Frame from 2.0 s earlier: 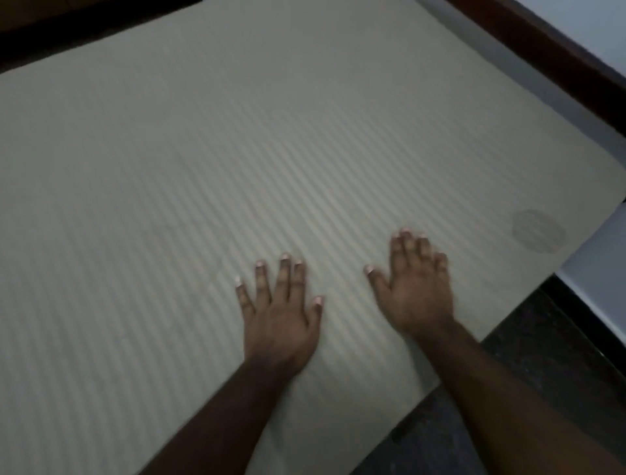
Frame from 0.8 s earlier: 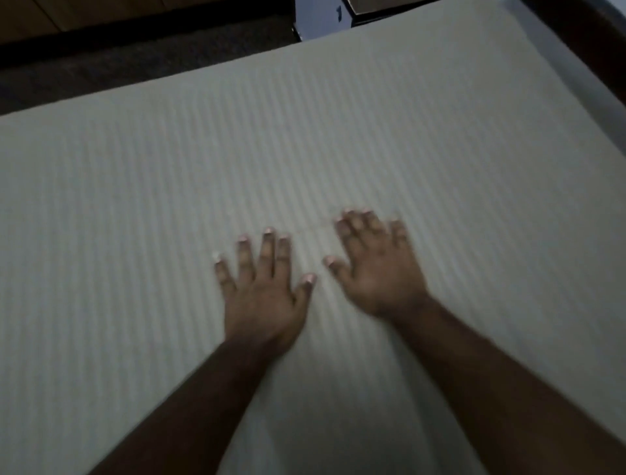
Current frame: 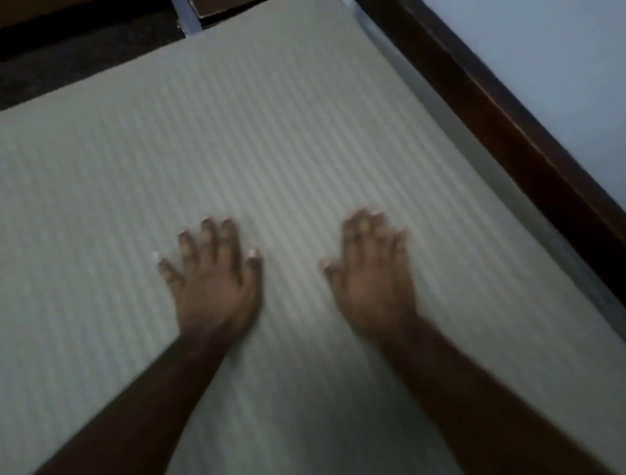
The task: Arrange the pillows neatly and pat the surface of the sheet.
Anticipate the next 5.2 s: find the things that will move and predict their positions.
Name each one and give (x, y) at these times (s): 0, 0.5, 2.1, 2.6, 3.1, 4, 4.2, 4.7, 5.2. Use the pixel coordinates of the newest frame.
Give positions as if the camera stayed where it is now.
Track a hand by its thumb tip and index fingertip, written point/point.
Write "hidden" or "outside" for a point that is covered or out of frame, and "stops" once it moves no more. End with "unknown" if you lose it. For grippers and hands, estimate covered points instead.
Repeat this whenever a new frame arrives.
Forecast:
left hand: (252, 255)/(227, 223) (395, 276)/(372, 233) (274, 259)/(255, 220) (245, 243)/(213, 213) (179, 328)/(143, 291) unknown
right hand: (331, 260)/(355, 223) (450, 276)/(473, 239) (430, 209)/(459, 180) (319, 174)/(336, 140) (321, 199)/(354, 163) unknown

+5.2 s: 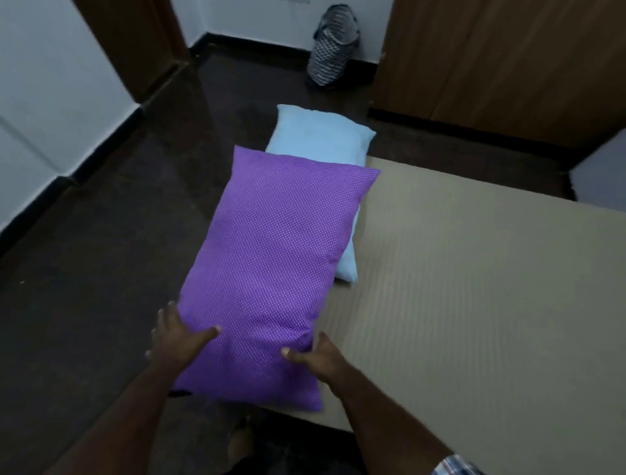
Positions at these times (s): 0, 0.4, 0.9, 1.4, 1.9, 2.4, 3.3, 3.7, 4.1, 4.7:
purple polka-dot pillow: (272, 269) (269, 263) (321, 262) (573, 389) outside outside outside outside outside outside
left hand: (223, 323)/(170, 307) (217, 310)/(204, 298) (267, 299)/(258, 267) outside/(503, 405) outside outside outside outside outside outside
right hand: (278, 354)/(299, 342) (257, 339)/(279, 321) (329, 343)/(362, 318) outside outside outside outside outside outside outside

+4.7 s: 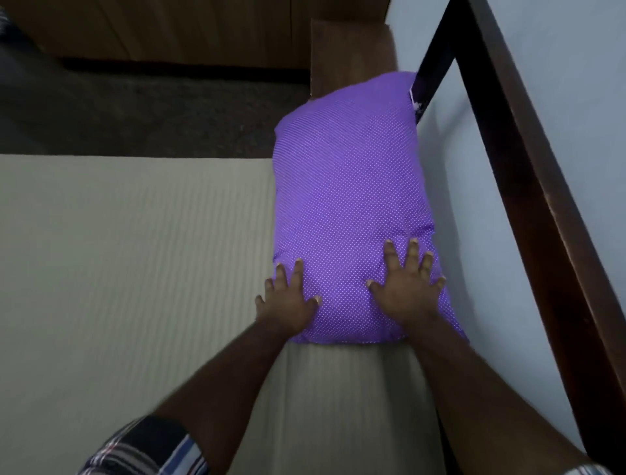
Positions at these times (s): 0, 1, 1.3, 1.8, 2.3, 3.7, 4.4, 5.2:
purple polka-dot pillow: (354, 211) (332, 215) stops

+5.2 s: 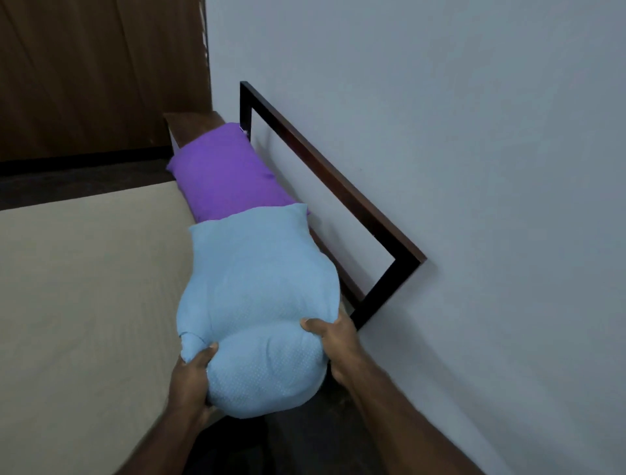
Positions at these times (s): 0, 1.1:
light blue pillow: (258, 302) (284, 292)
left hand: (219, 348)/(223, 340) (238, 237)/(219, 248)
right hand: (300, 327)/(307, 310) (286, 229)/(303, 225)

